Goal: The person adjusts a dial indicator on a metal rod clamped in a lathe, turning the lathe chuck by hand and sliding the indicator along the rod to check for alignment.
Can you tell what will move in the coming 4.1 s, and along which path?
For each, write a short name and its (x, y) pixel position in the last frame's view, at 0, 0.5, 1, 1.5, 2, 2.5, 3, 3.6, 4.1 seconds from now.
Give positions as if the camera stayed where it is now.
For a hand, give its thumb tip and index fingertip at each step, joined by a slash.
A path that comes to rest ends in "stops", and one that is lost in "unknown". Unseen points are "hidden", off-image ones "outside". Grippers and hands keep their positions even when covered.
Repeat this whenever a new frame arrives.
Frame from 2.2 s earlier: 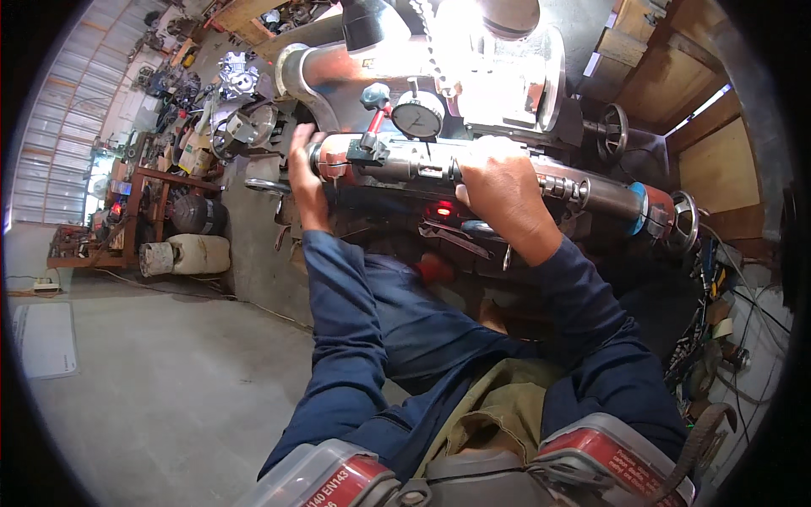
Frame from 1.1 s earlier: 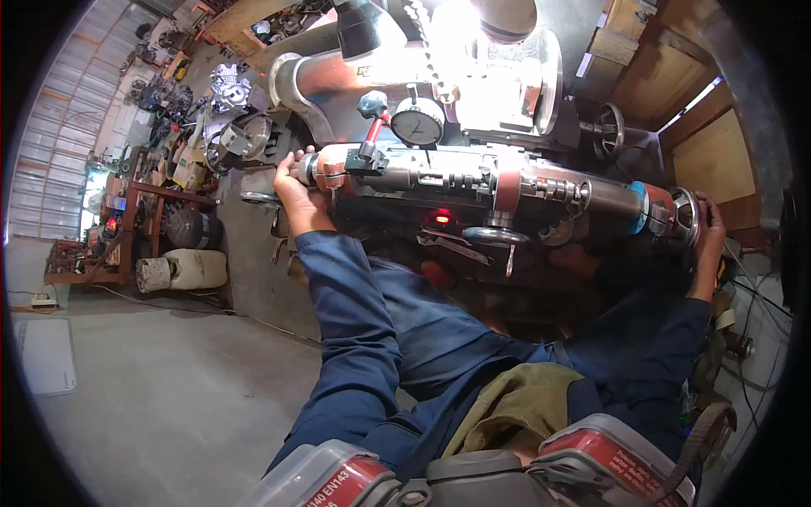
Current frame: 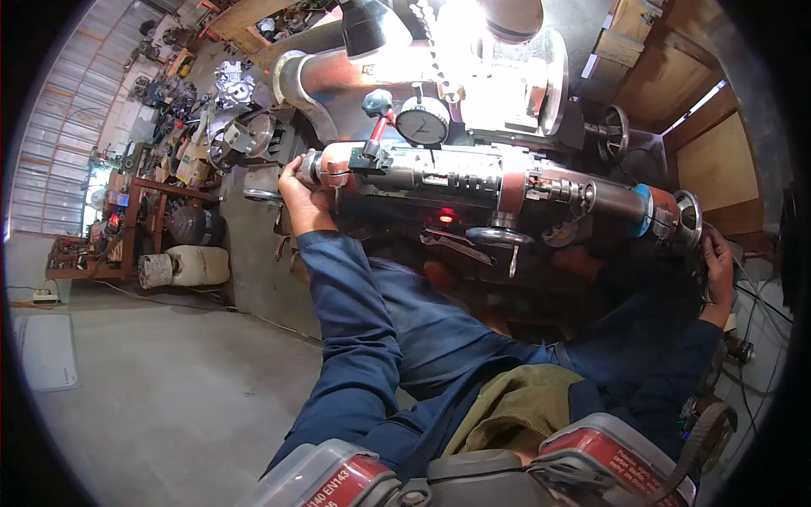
left hand: (293, 158)/(307, 149) (294, 152)/(308, 149) (314, 132)/(340, 149) (323, 148)/(324, 147) (422, 178)/(419, 164) (424, 174)/(421, 167) (422, 170)/(421, 166) (307, 152)/(325, 147) (305, 163)/(305, 145)
right hand: (705, 238)/(699, 232) (701, 196)/(693, 196) (702, 220)/(703, 211) (470, 191)/(479, 163) (475, 196)/(477, 166) (472, 197)/(474, 166) (468, 188)/(477, 170) (475, 195)/(475, 158) (716, 218)/(721, 201)

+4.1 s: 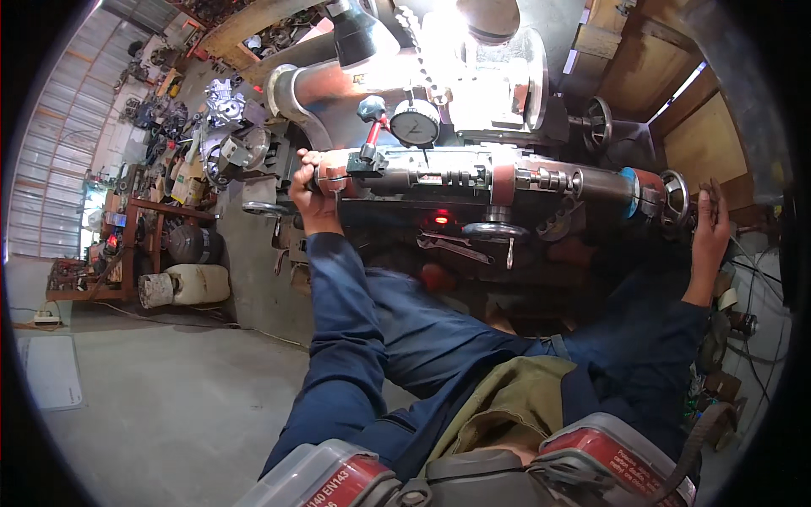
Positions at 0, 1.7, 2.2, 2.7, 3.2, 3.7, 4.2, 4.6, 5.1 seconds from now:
left hand: (303, 172)/(302, 155) (272, 145)/(313, 158) (305, 159)/(320, 162) (350, 187)/(340, 172) (419, 173)/(415, 171) (407, 175)/(389, 160) (305, 157)/(319, 163) (298, 165)/(307, 155) (282, 178)/(287, 173)
right hand: (705, 194)/(708, 178) (680, 198)/(671, 195) (639, 167)/(644, 142) (461, 186)/(467, 169) (465, 192)/(466, 167) (462, 187)/(466, 169) (643, 184)/(658, 150) (683, 211)/(681, 199) (698, 217)/(694, 206)

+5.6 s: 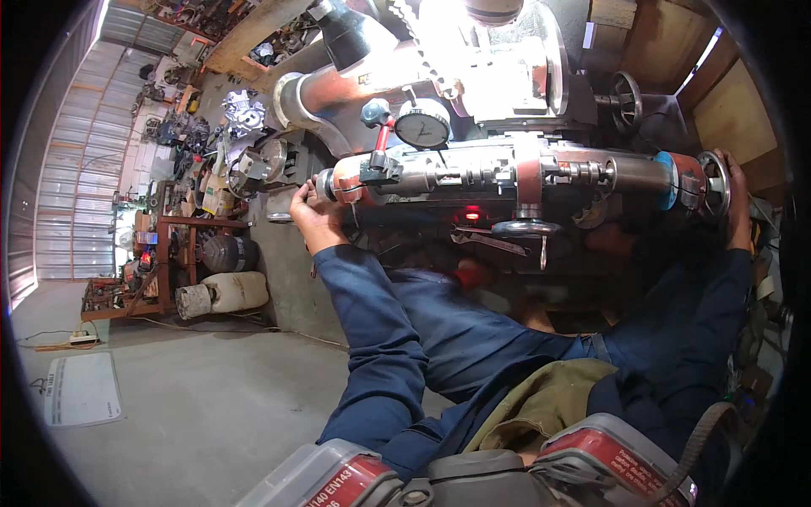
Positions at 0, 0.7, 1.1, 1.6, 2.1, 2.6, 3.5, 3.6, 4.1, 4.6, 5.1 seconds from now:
steel camshaft rod: (525, 172) (526, 173) (521, 173) (525, 172) (526, 172) (525, 174) (554, 171) (547, 175) (517, 174) (527, 171) (527, 172)
left hand: (305, 185)/(309, 180) (292, 153)/(336, 164) (331, 166)/(333, 165) (322, 196)/(313, 181) (432, 179)/(429, 169) (309, 192)/(312, 168) (325, 168)/(328, 161) (319, 171)/(325, 164) (304, 188)/(314, 180) (308, 184)/(315, 176) (291, 168)/(315, 167)
right hand: (720, 160)/(713, 151) (735, 190)/(729, 179) (627, 140)/(634, 107) (489, 189)/(482, 158) (489, 192)/(483, 159) (489, 191)/(482, 160) (737, 188)/(738, 177) (737, 178)/(737, 170) (717, 165)/(711, 155) (731, 206)/(726, 201) (723, 151)/(715, 154)

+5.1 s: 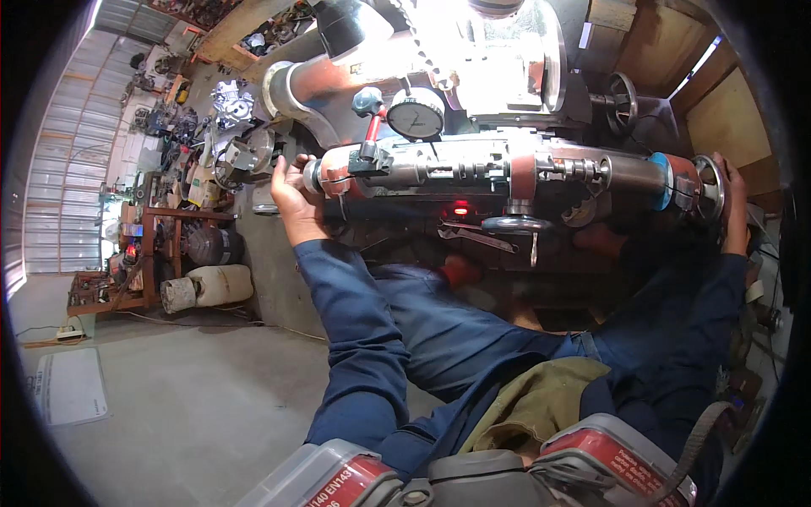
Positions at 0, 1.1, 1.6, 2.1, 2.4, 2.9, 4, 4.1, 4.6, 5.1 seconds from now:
left hand: (279, 159)/(303, 157) (314, 163)/(322, 159) (356, 195)/(342, 176) (425, 176)/(422, 162) (423, 170)/(417, 156) (309, 153)/(327, 157) (292, 174)/(299, 172) (293, 173)/(300, 170) (296, 173)/(304, 166) (299, 172)/(307, 164)
right hand: (717, 156)/(709, 158) (556, 156)/(565, 107) (478, 177)/(481, 156) (484, 185)/(480, 155) (482, 183)/(479, 155) (494, 186)/(486, 143) (717, 198)/(717, 181) (716, 194)/(716, 181) (731, 186)/(728, 168) (704, 192)/(705, 179)

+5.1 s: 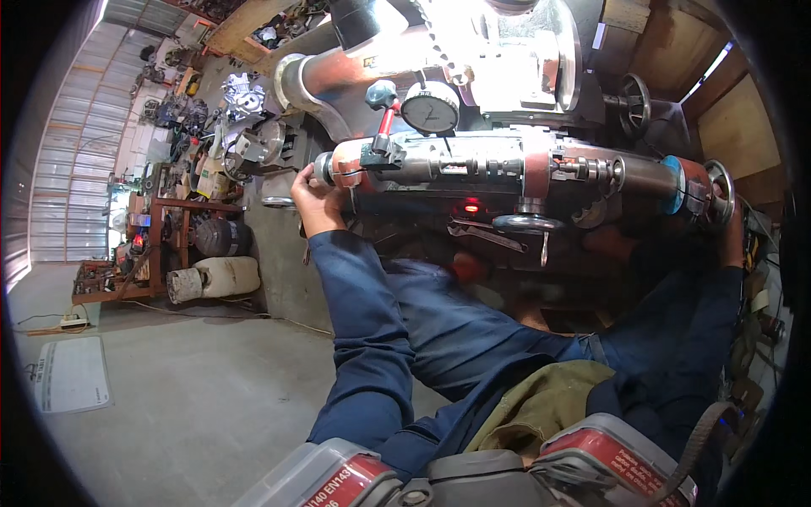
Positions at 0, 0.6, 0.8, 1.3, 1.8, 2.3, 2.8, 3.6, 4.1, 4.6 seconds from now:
left hand: (308, 165)/(317, 156) (309, 161)/(321, 153) (309, 161)/(320, 154) (308, 163)/(319, 155) (303, 155)/(314, 149) (295, 158)/(313, 139) (314, 170)/(310, 143) (298, 165)/(307, 159) (309, 157)/(317, 150) (310, 156)/(318, 148)
right hand: (715, 199)/(716, 185) (734, 223)/(728, 214) (743, 216)/(734, 204) (740, 176)/(732, 169) (713, 197)/(709, 191) (741, 196)/(735, 188) (709, 149)/(719, 138) (742, 179)/(735, 174) (716, 188)/(709, 184) (733, 214)/(726, 207)

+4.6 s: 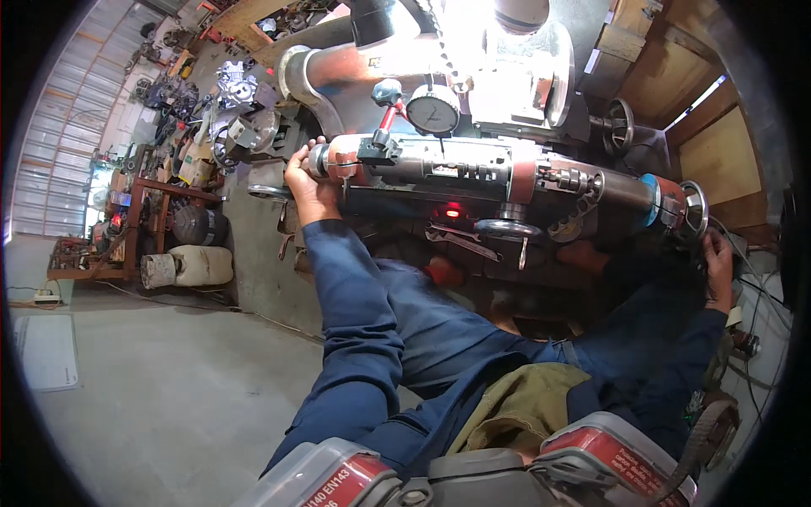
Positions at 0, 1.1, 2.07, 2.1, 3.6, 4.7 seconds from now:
steel camshaft rod: (518, 175) (519, 160) (494, 168) (495, 172) (539, 170) (534, 167)
dark blue cordless drill: (744, 342) hidden (738, 349) (741, 346) (603, 174) (684, 253)
left hand: (304, 147)/(312, 140) (400, 192)/(408, 189) (435, 168)/(440, 163) (439, 171)/(443, 165) (467, 166)/(467, 147) (448, 162)/(453, 160)
right hand: (707, 233)/(701, 226) (713, 243)/(721, 232) (721, 338)/(728, 346) (733, 330)/(739, 340) (645, 167)/(681, 108) (699, 239)/(701, 229)

